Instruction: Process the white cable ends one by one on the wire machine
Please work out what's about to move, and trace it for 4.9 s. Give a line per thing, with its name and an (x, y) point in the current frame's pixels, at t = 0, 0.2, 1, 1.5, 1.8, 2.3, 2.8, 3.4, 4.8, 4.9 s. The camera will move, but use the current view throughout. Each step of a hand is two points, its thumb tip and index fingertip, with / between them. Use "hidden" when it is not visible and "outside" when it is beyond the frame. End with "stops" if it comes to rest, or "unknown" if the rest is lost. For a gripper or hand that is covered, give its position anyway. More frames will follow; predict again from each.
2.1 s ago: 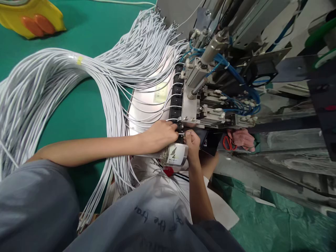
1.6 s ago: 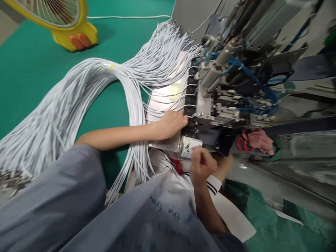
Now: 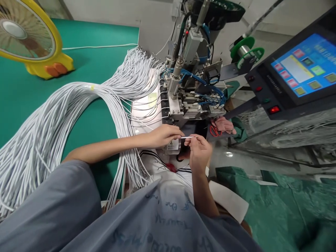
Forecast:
white cable: (184, 138) (184, 139) (182, 135) (180, 130) (176, 125) (176, 125) (176, 125) (176, 125) (165, 121) (163, 117)
left hand: (181, 137)/(186, 139) (184, 139)/(185, 143) (178, 136)/(179, 140) (178, 132)/(177, 135) (170, 126)/(169, 129) (170, 127)/(172, 128) (168, 127)/(173, 127) (169, 127)/(172, 127) (159, 123)/(160, 125) (158, 120)/(160, 121)
right hand: (192, 138)/(189, 137) (186, 139)/(183, 139) (184, 135)/(181, 139) (183, 130)/(180, 132) (181, 126)/(178, 126) (178, 125)/(178, 127) (178, 126)/(178, 128) (178, 123)/(178, 126) (193, 126)/(190, 131) (175, 136)/(172, 139)

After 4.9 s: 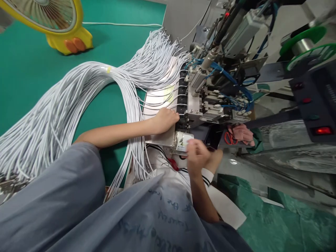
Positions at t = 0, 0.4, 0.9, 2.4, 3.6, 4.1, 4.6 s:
white cable: hidden (156, 147) (198, 142) (194, 140) (190, 128) (190, 127) (182, 124)
left hand: (172, 117)/(173, 119) (187, 128)/(183, 130) (197, 144)/(198, 146) (192, 138)/(190, 140) (183, 127)/(187, 128) (183, 127)/(187, 128) (174, 122)/(174, 125)
right hand: (189, 140)/(184, 142) (156, 151)/(153, 154) (203, 147)/(204, 143) (198, 141)/(195, 146) (193, 126)/(191, 129) (193, 124)/(191, 130) (201, 131)/(196, 135)

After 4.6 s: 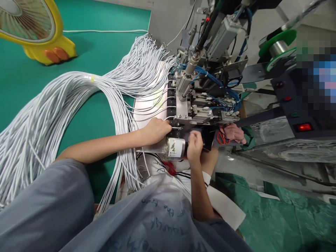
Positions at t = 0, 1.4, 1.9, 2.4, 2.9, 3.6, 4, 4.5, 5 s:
white cable: (173, 127) (168, 120) stops
white cable: hidden (188, 151) (187, 149) (186, 145) (183, 131) (182, 130) (182, 130) (172, 123) (167, 120)
left hand: (164, 127)/(165, 130) (187, 152)/(188, 155) (187, 150)/(184, 152) (186, 145)/(185, 147) (178, 131)/(175, 134) (174, 132)/(180, 132) (173, 132)/(177, 132) (164, 127)/(166, 125) (170, 131)/(170, 133)
right hand: (191, 134)/(187, 138) (189, 149)/(188, 151) (190, 146)/(187, 148) (188, 144)/(186, 148) (189, 131)/(185, 134) (184, 129)/(184, 134) (184, 128)/(183, 134) (195, 149)/(187, 153) unknown

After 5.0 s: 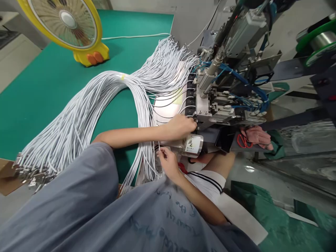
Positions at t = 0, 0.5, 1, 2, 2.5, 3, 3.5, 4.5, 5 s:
white cable: hidden (210, 150) (210, 150) (206, 145) (204, 139) (203, 132) (200, 128) (196, 128) (190, 116)
left hand: (190, 128)/(189, 130) (209, 155)/(197, 157) (212, 153)/(210, 155) (205, 147)/(201, 148) (198, 138)/(197, 141) (198, 134)/(198, 137) (196, 129)/(193, 131) (187, 129)/(188, 132) (182, 120)/(185, 120)

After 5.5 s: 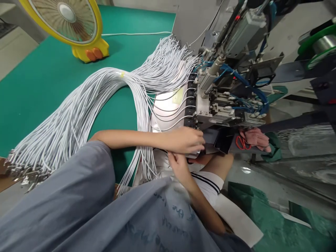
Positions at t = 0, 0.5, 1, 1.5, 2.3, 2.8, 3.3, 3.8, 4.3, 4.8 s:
white cable: hidden (213, 149) (211, 148) (210, 145) (203, 128) (200, 129) (200, 129) (199, 128) (194, 128) (193, 128)
left hand: (201, 144)/(199, 142) (209, 149)/(206, 154) (210, 148)/(209, 152) (208, 147)/(205, 152) (199, 132)/(196, 135) (192, 129)/(196, 130) (191, 129)/(199, 128) (190, 129)/(195, 129) (184, 126)/(183, 131) (184, 128)/(183, 130)

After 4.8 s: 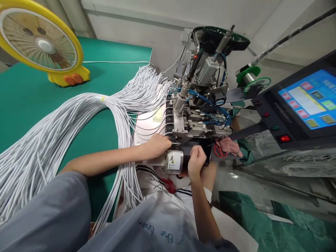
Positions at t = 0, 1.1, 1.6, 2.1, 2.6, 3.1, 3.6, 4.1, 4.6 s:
white cable: (172, 143) (164, 133) stops
white cable: hidden (183, 172) (187, 164) (185, 160) (182, 162) (182, 157) (177, 142) stops
left hand: (164, 143)/(163, 146) (187, 175)/(187, 167) (189, 168)/(188, 169) (186, 162)/(183, 164) (184, 165)/(177, 166) (181, 157)/(178, 159) (175, 144)/(173, 147) (174, 143)/(175, 145) (174, 144)/(176, 144)
right hand: (192, 146)/(190, 154) (176, 173)/(174, 173) (189, 163)/(187, 163) (188, 163)/(184, 161) (184, 163)/(181, 164) (186, 156)/(182, 160) (181, 145)/(179, 145) (180, 142)/(179, 144) (179, 143)/(179, 145)

